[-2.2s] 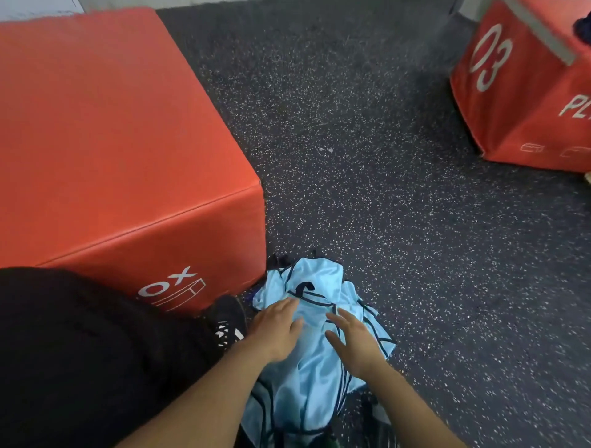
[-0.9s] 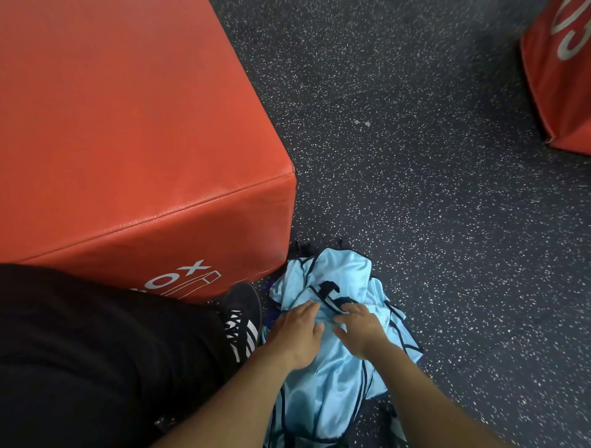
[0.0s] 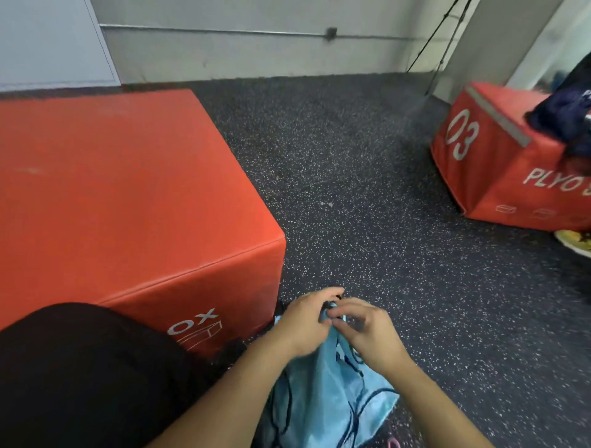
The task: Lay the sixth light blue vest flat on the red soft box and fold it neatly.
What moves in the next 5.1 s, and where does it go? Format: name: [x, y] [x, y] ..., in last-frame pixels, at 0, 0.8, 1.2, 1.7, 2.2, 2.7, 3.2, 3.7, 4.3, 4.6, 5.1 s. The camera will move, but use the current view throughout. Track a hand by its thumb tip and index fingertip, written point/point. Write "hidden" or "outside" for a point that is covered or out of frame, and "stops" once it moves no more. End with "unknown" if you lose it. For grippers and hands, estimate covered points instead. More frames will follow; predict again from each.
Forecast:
light blue vest with black trim: [323, 383] [237, 201] outside hidden hidden hidden hidden hidden hidden hidden hidden
left hand: [327, 319]/[343, 288] outside unknown
right hand: [333, 323]/[327, 318] outside outside unknown

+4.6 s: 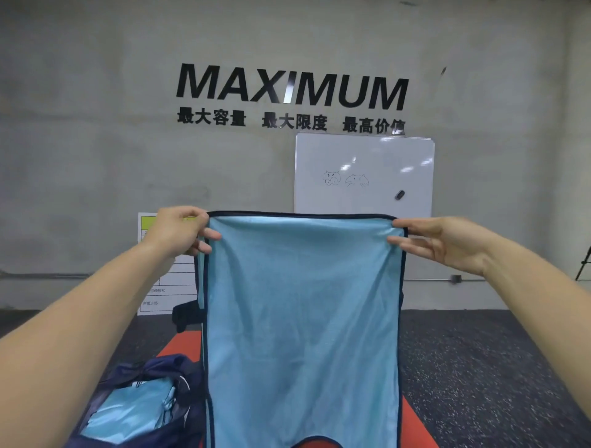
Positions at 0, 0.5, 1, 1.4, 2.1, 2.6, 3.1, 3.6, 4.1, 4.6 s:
light blue vest with black trim: [303, 342] [297, 345] [296, 343] [299, 332] [299, 334] [288, 309] [291, 272] [295, 371] [292, 432] [292, 432]
left hand: [205, 214]/[210, 219] [209, 216]/[216, 221] [213, 229]/[217, 236] [212, 213]/[217, 219] [230, 230]/[232, 235] [242, 223]/[246, 225] [243, 231]/[246, 233] [231, 376]/[236, 378] [232, 413]/[236, 422] [261, 390]/[260, 373]
right hand: [409, 229]/[392, 228] [387, 230]/[372, 239] [386, 234]/[375, 234] [403, 219]/[385, 226] [384, 223]/[370, 232] [356, 225]/[345, 227] [359, 237]/[347, 238] [371, 369]/[359, 376] [367, 432]/[359, 436] [313, 403]/[314, 387]

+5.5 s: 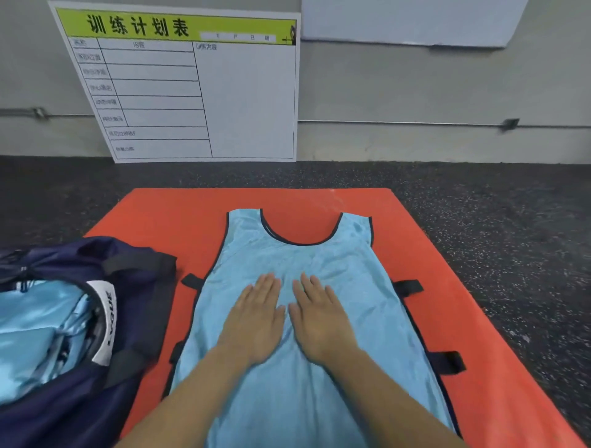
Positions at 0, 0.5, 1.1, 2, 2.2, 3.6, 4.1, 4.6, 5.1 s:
light blue vest with black trim: [295, 328] [295, 328] [295, 328] [295, 328] [300, 327] [309, 344] [305, 334] [304, 343] [303, 341]
left hand: [280, 310]/[273, 293] [276, 371]/[266, 346] [262, 424]/[249, 374] outside/[197, 445] outside/[197, 443] outside [180, 407]/[187, 380] outside/[194, 441] [182, 447]/[201, 416]
right hand: [295, 305]/[298, 288] [305, 372]/[307, 354] [334, 420]/[333, 368] outside/[406, 423] outside/[403, 429] [471, 433]/outside [435, 388]/[448, 401] [453, 439]/[439, 423] [441, 414]/[422, 386]

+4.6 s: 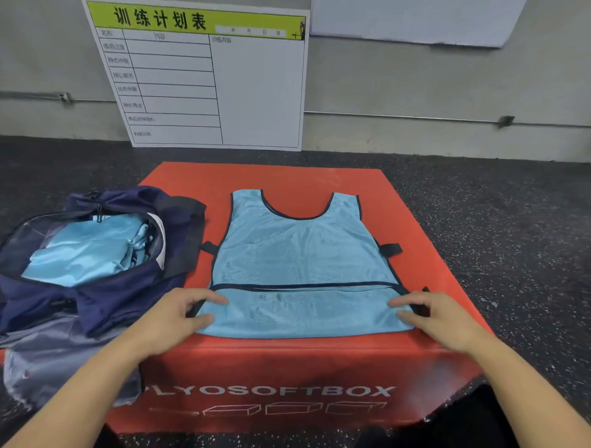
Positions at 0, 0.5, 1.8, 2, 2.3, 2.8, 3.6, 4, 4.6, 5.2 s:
light blue vest with black trim: [301, 270] [301, 268] [313, 271] [309, 265] [308, 254] stops
left hand: [214, 318]/[228, 303] [218, 312]/[231, 295] [216, 260]/[237, 237] [223, 246]/[242, 226] [230, 225]/[245, 209] [237, 213]/[247, 203] [277, 231]/[266, 216] [285, 237]/[278, 225] [295, 243]/[290, 227] [263, 227]/[248, 211]
right hand: [398, 317]/[389, 308] [392, 305]/[381, 288] [400, 285]/[390, 252] [390, 273]/[381, 244] [375, 245]/[367, 221] [372, 234]/[367, 216] [331, 229]/[337, 217] [310, 228]/[312, 218] [302, 232]/[302, 221] [351, 225]/[362, 216]

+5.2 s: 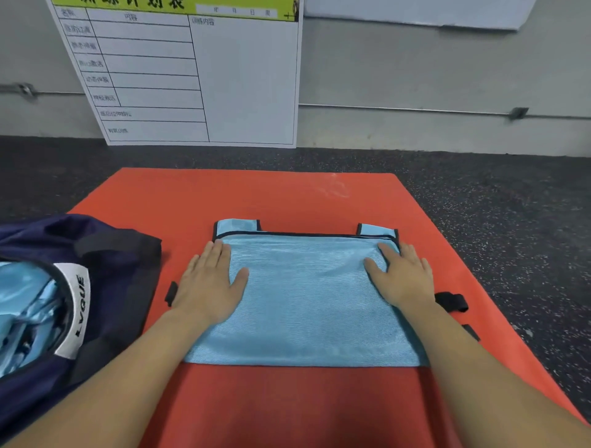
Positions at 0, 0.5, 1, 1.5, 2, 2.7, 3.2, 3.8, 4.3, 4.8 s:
light blue vest with black trim: [307, 296] [342, 303] [346, 337] [359, 360] [340, 326] [306, 306] [309, 317] [288, 299] [282, 325] [292, 321]
left hand: [244, 266]/[225, 241] [253, 308]/[244, 268] [220, 358]/[212, 312] [220, 359]/[215, 314] [185, 328]/[196, 285] [177, 336]/[187, 295] [183, 361]/[187, 317] [161, 353]/[190, 295] [171, 420]/[208, 346] outside/[211, 420]
right hand: [368, 259]/[381, 243] [410, 277]/[430, 263] [432, 345]/[468, 322] [255, 405]/[241, 350] [208, 317]/[225, 284] [209, 344]/[225, 302] outside/[282, 420] [182, 393]/[216, 362] outside/[202, 393] [435, 445]/[392, 408]

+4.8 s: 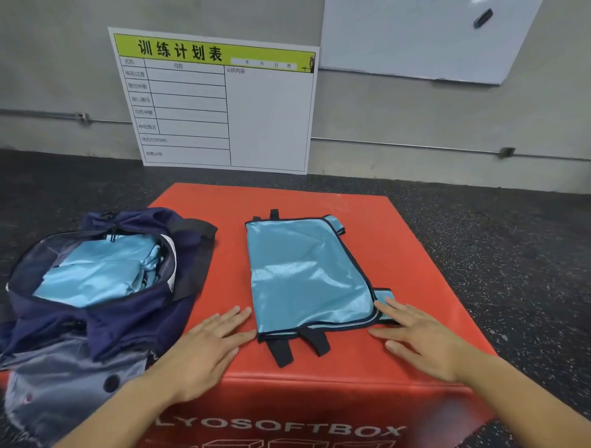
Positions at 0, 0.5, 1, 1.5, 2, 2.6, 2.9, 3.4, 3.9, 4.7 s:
light blue vest with black trim: [307, 275] [308, 276] [307, 284] [308, 302] [307, 296] [305, 305] [304, 318] [304, 306] [305, 290] [304, 294]
left hand: [237, 346]/[256, 328] [272, 343]/[278, 339] [258, 308]/[265, 333] [243, 297]/[255, 304] [252, 288]/[261, 284] [246, 329]/[255, 294] [242, 346]/[252, 306] [252, 300]/[263, 267] [253, 278]/[262, 247] [276, 291]/[284, 283]
right hand: [388, 339]/[367, 329] [376, 318]/[359, 307] [379, 345]/[364, 334] [364, 305]/[357, 287] [366, 295]/[359, 290] [364, 340]/[350, 306] [368, 355]/[349, 317] [360, 310]/[344, 275] [359, 276]/[347, 245] [304, 272]/[294, 264]

